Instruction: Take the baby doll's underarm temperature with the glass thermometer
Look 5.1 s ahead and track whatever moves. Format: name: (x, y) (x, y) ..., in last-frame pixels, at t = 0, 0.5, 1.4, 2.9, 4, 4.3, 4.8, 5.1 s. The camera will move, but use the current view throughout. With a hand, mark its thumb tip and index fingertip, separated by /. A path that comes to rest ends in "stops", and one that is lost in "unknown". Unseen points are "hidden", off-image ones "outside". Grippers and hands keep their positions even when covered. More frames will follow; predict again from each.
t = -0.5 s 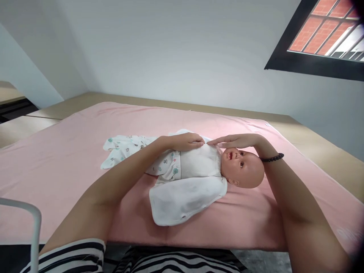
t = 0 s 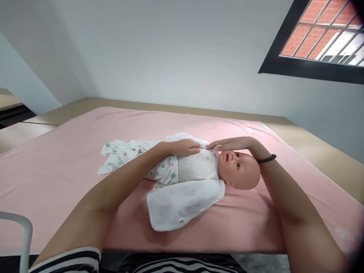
glass thermometer with blue end: hidden (206, 145) (227, 58) hidden hidden hidden hidden (211, 83)
right hand: (216, 150)/(206, 150) (216, 150)/(205, 147) (283, 67)/(303, 35) unknown

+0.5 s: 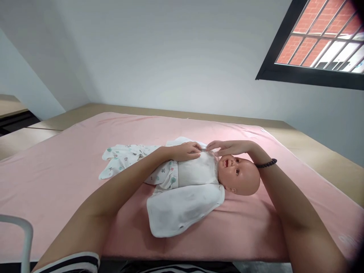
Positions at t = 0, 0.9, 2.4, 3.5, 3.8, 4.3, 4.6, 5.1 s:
glass thermometer with blue end: (205, 149) (219, 75) hidden (209, 95) (204, 100) (194, 86) (204, 99) (201, 102)
right hand: (216, 155)/(204, 152) (269, 83)/(281, 58) unknown

